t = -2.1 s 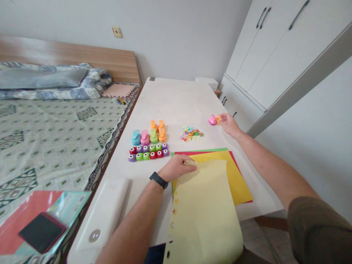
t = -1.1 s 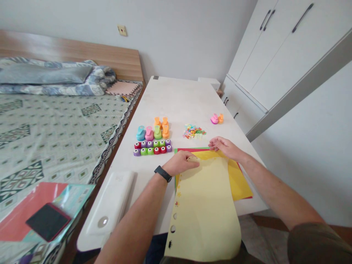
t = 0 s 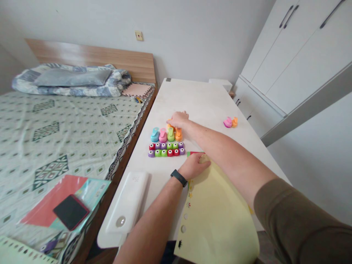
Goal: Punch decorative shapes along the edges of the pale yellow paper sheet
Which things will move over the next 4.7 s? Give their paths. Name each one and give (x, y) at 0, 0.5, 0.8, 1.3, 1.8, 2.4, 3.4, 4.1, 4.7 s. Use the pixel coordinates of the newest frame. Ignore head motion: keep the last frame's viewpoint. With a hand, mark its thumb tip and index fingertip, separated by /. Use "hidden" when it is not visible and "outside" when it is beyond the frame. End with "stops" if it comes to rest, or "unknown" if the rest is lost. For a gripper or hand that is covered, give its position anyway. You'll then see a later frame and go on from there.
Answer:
pale yellow paper sheet: (217, 209) (217, 206) (217, 204) (218, 202) (218, 202) (219, 199) stops
orange craft punch: (171, 124) (176, 112) (217, 128) (237, 150) (237, 152) (234, 157) (234, 158) (234, 155) (240, 144)
left hand: (211, 163)/(210, 165) (212, 164)/(211, 162) (213, 163)/(214, 163) (215, 162)/(214, 162) (215, 162)/(213, 160) stops
right hand: (165, 123)/(173, 121) (174, 109)/(179, 109) (221, 127)/(224, 124) (241, 149)/(237, 144) (240, 150)/(236, 145) (236, 155)/(232, 149) (235, 155)/(232, 150) (236, 153)/(232, 148) (245, 141)/(243, 139)

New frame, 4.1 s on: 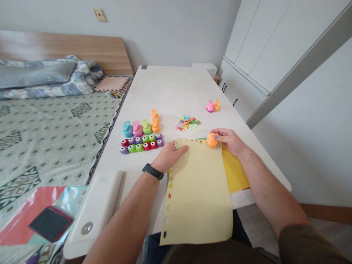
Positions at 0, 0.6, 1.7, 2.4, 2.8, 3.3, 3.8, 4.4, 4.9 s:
pale yellow paper sheet: (198, 186) (198, 187) (197, 195) (198, 195) (195, 193) (197, 197) (198, 198) (197, 195) (196, 196)
orange craft punch: (212, 140) (218, 128) (212, 123) (224, 108) (224, 105) (225, 107) (225, 107) (222, 108) (222, 107)
left hand: (191, 148)/(192, 145) (191, 148)/(191, 146) (191, 152)/(191, 151) (191, 153)/(193, 151) (190, 152)/(192, 153) (189, 159)/(191, 156) (187, 163)/(192, 160) stops
right hand: (213, 137)/(211, 133) (224, 123)/(222, 122) (213, 122)/(216, 123) (224, 107)/(226, 105) (225, 102)/(225, 103) (226, 103)/(227, 106) (224, 104)/(226, 105) (221, 103)/(222, 103) (221, 102)/(223, 103)

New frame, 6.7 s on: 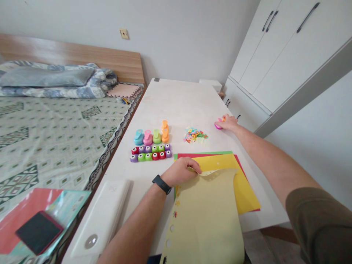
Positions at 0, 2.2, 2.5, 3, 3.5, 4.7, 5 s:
pale yellow paper sheet: (205, 216) (204, 218) (204, 219) (205, 215) (203, 212) (206, 205) (206, 203)
orange craft punch: (165, 125) (165, 125) (165, 125) (165, 125) (165, 125) (225, 145) (226, 148)
left hand: (196, 175)/(201, 174) (198, 175)/(202, 174) (197, 174)/(201, 173) (197, 174)/(199, 171) (197, 173)/(201, 170) (202, 163)/(203, 160) (201, 161)/(200, 158)

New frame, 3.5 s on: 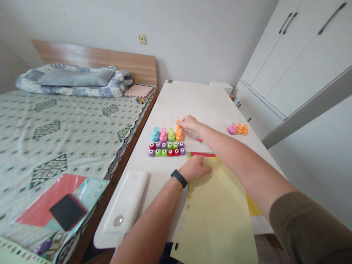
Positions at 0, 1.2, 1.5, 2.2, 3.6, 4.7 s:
pale yellow paper sheet: (216, 208) (219, 201) (219, 199) stops
orange craft punch: (179, 124) (241, 146) (242, 149) (244, 149) (240, 154) (239, 154)
left hand: (211, 171)/(214, 168) (216, 161)/(216, 159) (214, 159)/(213, 157) stops
right hand: (177, 124)/(182, 125) (245, 145)/(241, 141) (245, 148)/(241, 143) (245, 146)/(242, 144) (239, 149)/(234, 147) (237, 150)/(232, 148)

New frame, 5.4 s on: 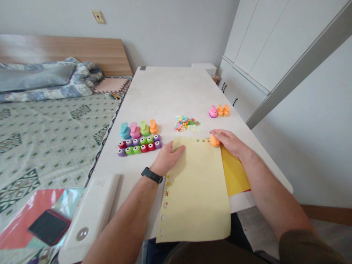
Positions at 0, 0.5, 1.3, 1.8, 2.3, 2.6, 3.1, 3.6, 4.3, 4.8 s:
pale yellow paper sheet: (196, 186) (195, 187) (195, 185) (195, 185) (194, 186) (196, 186) (197, 186) (197, 189) (197, 200) (197, 202)
orange craft punch: (215, 140) (214, 141) (215, 140) (216, 141) (216, 141) (215, 140) (221, 131) (222, 127) (211, 130) (221, 127)
left hand: (188, 147)/(188, 146) (189, 148)/(187, 148) (188, 148)/(188, 147) (187, 148)/(187, 148) (188, 148)/(187, 148) (187, 148)/(187, 148) (187, 148)/(186, 149) (188, 149)/(189, 148) (191, 158)/(189, 160) (191, 161)/(188, 160)
right hand: (213, 133)/(209, 134) (213, 136)/(210, 136) (214, 134)/(211, 135) (215, 134)/(212, 134) (214, 134)/(213, 135) (214, 134)/(212, 135) (225, 122)/(221, 127) (228, 121)/(223, 123) (216, 129)/(214, 124) (227, 121)/(224, 123)

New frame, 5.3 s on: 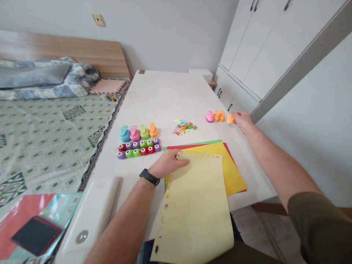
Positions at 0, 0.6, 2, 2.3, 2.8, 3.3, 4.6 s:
pale yellow paper sheet: (195, 204) (195, 202) (195, 213) stops
right hand: (231, 113)/(231, 116) (226, 112)/(227, 116) (205, 135)/(203, 136) (202, 135)/(201, 138) (199, 128)/(200, 135) (197, 125)/(198, 131) (195, 124)/(195, 131)

